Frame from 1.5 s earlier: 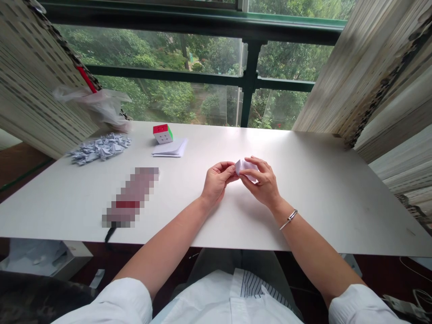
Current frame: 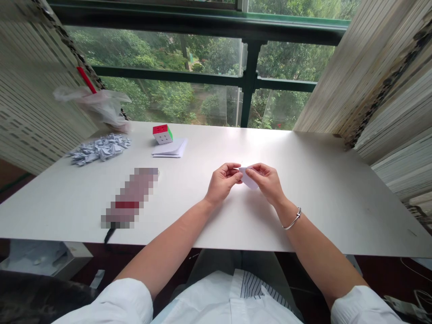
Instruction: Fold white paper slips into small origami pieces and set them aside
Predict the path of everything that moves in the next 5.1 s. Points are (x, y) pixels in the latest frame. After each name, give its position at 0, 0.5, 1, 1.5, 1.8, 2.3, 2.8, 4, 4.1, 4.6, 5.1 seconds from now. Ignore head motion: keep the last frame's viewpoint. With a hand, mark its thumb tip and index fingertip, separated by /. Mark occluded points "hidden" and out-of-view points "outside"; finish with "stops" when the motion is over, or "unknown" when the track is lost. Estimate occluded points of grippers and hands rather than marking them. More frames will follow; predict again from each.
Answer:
small folded white paper slip: (248, 178) (244, 181) (242, 187) (244, 181) (243, 181) (242, 183) (242, 185) (240, 184) (242, 184) (240, 188) (243, 182)
right hand: (247, 170)/(247, 172) (246, 171)/(245, 172) (243, 175)/(243, 179) (247, 170)/(248, 174) (247, 171)/(247, 172) (247, 172)/(244, 173) (245, 173)/(243, 174) (244, 175)/(245, 177) (244, 175)/(246, 178) (241, 176)/(242, 181) (247, 171)/(247, 176)

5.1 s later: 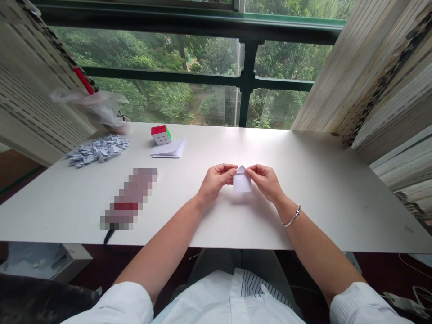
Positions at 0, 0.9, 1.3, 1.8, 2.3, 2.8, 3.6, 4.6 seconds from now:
small folded white paper slip: (242, 181) (241, 184) (241, 184) (240, 185) (238, 185) (238, 183) (235, 187) (233, 189)
right hand: (245, 170)/(246, 175) (244, 172)/(242, 171) (244, 173)/(243, 171) (242, 176)/(242, 171) (244, 172)/(244, 174) (242, 173)/(243, 174) (241, 179)/(238, 177) (244, 182)/(237, 180)

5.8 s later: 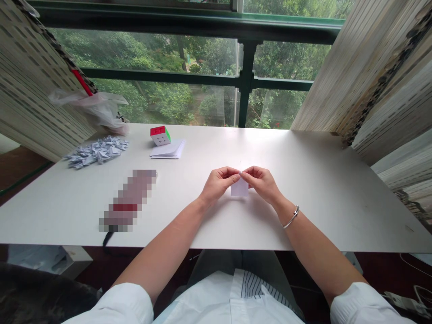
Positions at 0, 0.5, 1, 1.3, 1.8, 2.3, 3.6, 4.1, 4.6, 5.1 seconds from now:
small folded white paper slip: (240, 186) (240, 192) (242, 195) (241, 189) (242, 184) (240, 187) (237, 188) (238, 188) (238, 189) (241, 189)
right hand: (242, 174)/(243, 177) (239, 178)/(242, 183) (240, 181)/(242, 187) (242, 179)/(240, 177) (238, 183)/(237, 180) (242, 178)/(242, 177) (242, 177)/(245, 179) (241, 175)/(243, 178) (240, 176)/(242, 180) (241, 180)/(239, 178)

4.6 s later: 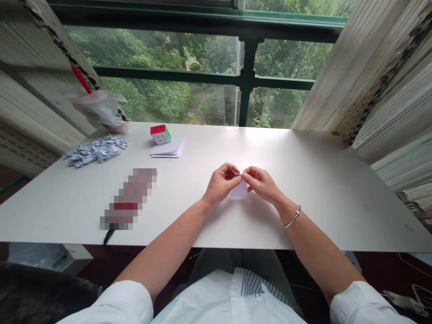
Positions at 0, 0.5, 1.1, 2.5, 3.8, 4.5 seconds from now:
small folded white paper slip: (238, 188) (242, 188) (246, 182) (247, 184) (244, 183) (243, 183)

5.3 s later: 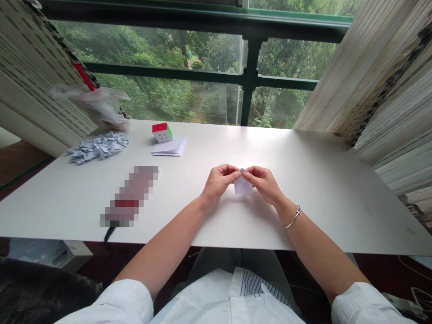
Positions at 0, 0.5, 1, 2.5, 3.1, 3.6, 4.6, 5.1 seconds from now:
small folded white paper slip: (243, 183) (244, 182) (243, 183) (245, 185) (243, 181) (243, 181) (236, 174) (239, 174)
right hand: (243, 173)/(244, 177) (244, 172)/(244, 176) (242, 175)/(243, 178) (243, 175)/(247, 180) (245, 173)/(247, 178) (246, 175)/(243, 176) (239, 183)/(238, 181) (245, 171)/(245, 174)

